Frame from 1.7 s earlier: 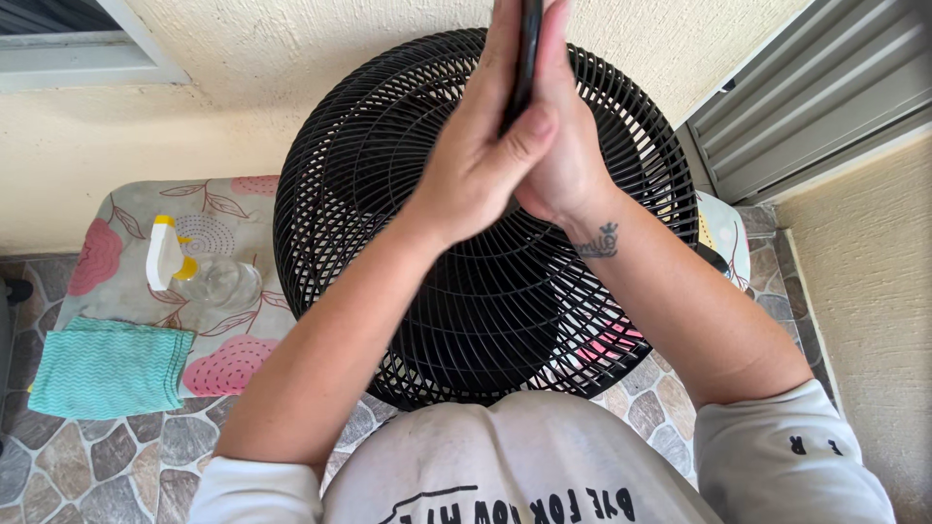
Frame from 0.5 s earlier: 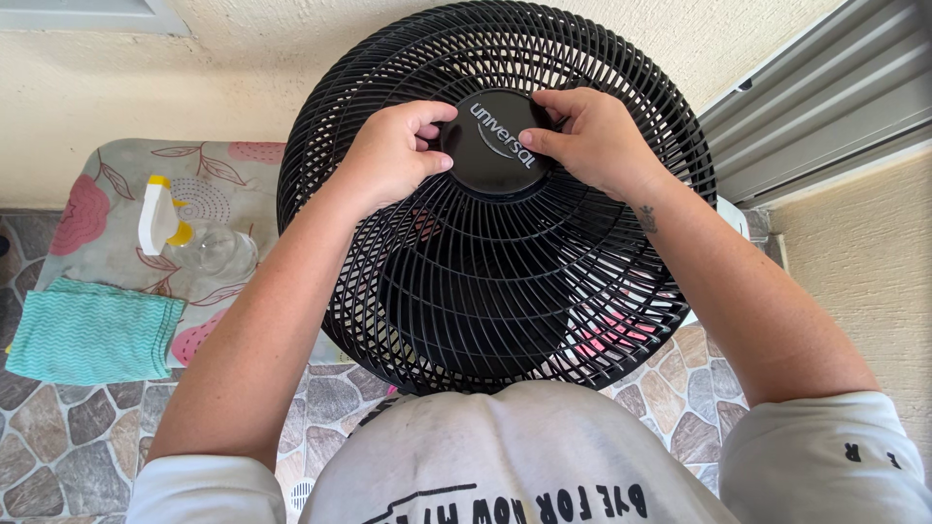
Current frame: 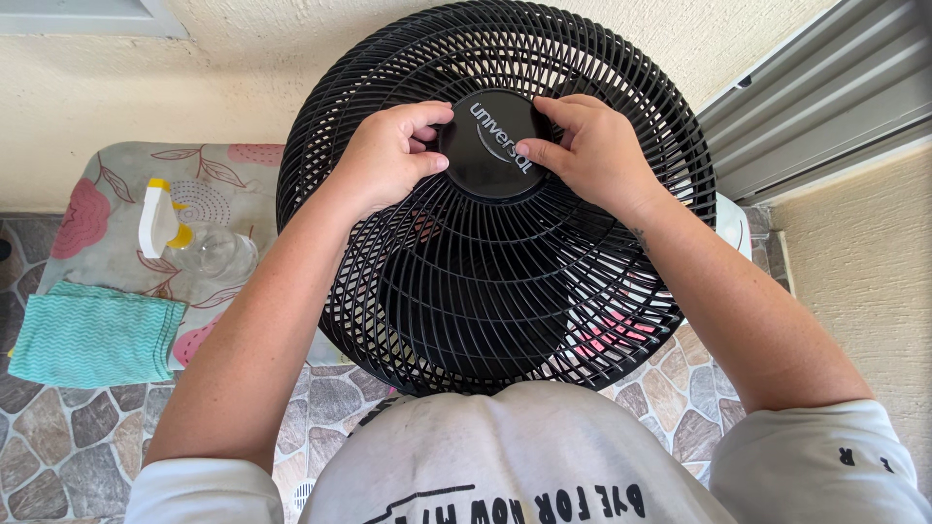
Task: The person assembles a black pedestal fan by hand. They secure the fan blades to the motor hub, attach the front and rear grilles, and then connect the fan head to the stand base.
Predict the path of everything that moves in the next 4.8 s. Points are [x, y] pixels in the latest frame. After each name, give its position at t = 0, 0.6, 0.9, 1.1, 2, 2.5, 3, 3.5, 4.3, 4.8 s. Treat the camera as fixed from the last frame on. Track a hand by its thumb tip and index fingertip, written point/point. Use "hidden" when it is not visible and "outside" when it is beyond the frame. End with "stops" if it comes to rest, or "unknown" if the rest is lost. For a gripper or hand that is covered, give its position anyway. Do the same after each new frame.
left hand: [444, 161]/[453, 111] [445, 166]/[446, 117] [455, 184]/[452, 116] [447, 192]/[459, 132] [470, 208]/[457, 122] [448, 193]/[438, 103] [432, 159]/[450, 106] [418, 166]/[438, 120] [467, 274]/[480, 215] [306, 255]/[272, 222]
right hand: [521, 151]/[536, 100] [516, 156]/[534, 109] [517, 162]/[524, 123] [531, 157]/[525, 127] [528, 188]/[521, 159] [530, 186]/[521, 118] [549, 162]/[543, 101] [559, 143]/[544, 100] [666, 188]/[660, 169] [624, 250]/[628, 220]

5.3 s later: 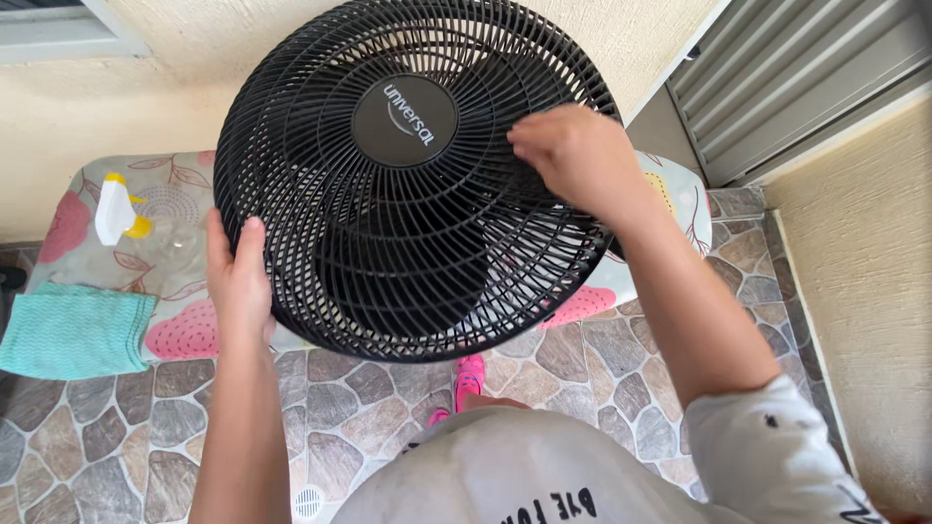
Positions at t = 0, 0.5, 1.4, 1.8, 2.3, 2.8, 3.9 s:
round black fan cap with Universal logo: [403, 119] [396, 122] [432, 129] [450, 125] [466, 136] [435, 135] hidden
black fan head with grille and cord: [418, 175] [402, 193] [448, 203] [479, 199] [496, 199] [484, 200] [665, 178]
left hand: [254, 222]/[219, 209] [249, 201]/[212, 189] [360, 337]/[382, 289] [448, 301]/[465, 272] [512, 264]/[521, 239] [512, 238]/[508, 216] [591, 179]/[551, 144]
right hand: [523, 156]/[517, 141] [484, 129]/[494, 122] [594, 227]/[602, 204] [601, 226]/[585, 193] [621, 228]/[592, 213] [608, 234]/[583, 228] [687, 225]/[709, 132]

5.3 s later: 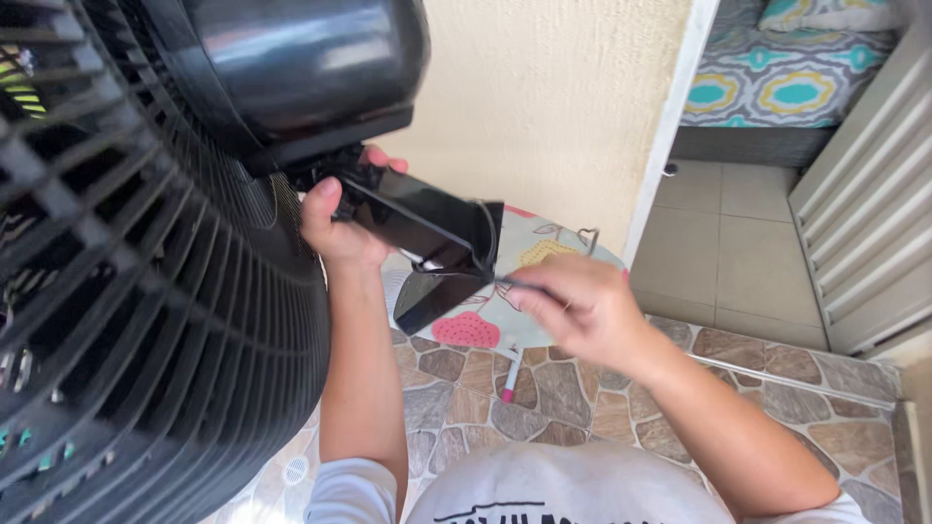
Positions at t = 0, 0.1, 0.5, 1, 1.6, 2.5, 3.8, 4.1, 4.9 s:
black fan head with grille and cord: [197, 211] [213, 203] [224, 197] [249, 208] [265, 216] [234, 150] [212, 253] [179, 256] [153, 253]
left hand: [328, 182]/[359, 144] [334, 173]/[364, 140] [327, 173]/[366, 146] [350, 182]/[402, 140] [362, 192]/[439, 152] [361, 74]/[407, 57] [349, 253]/[354, 208] [322, 250]/[332, 202] [251, 218]/[294, 195]
right hand: [506, 308]/[508, 293] [477, 376]/[478, 362] [481, 351]/[478, 315] [554, 265]/[507, 253] [532, 258]/[501, 245] [571, 309]/[571, 309] [230, 165]/[226, 143] [236, 228]/[241, 217] [533, 304]/[537, 303]

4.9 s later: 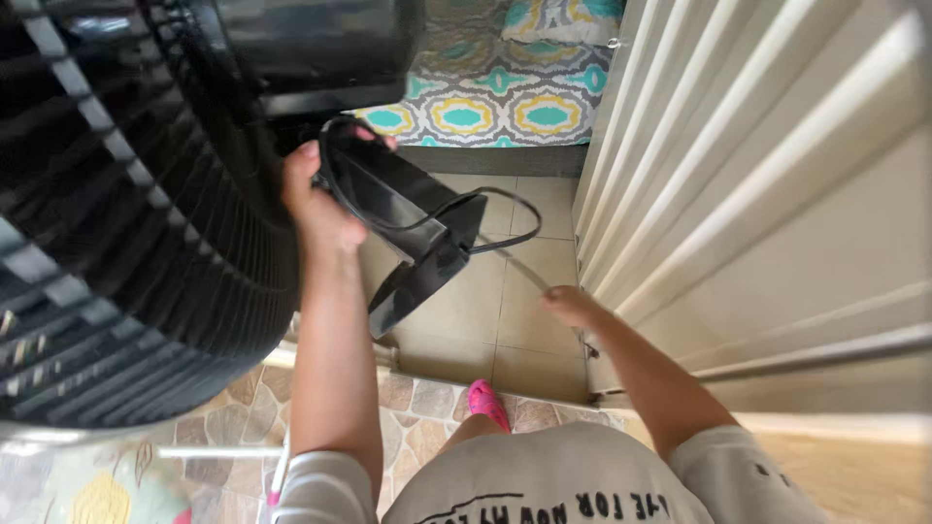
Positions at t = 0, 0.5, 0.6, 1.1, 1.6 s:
black fan head with grille and cord: [189, 175] [116, 85] [107, 78] [67, 35] outside
left hand: [307, 150]/[352, 134] [239, 94]/[282, 76] [237, 95]/[278, 73] [181, 102]/[212, 78] [73, 113]/[106, 94]
right hand: [539, 302]/[541, 301] [566, 8]/outside outside outside outside

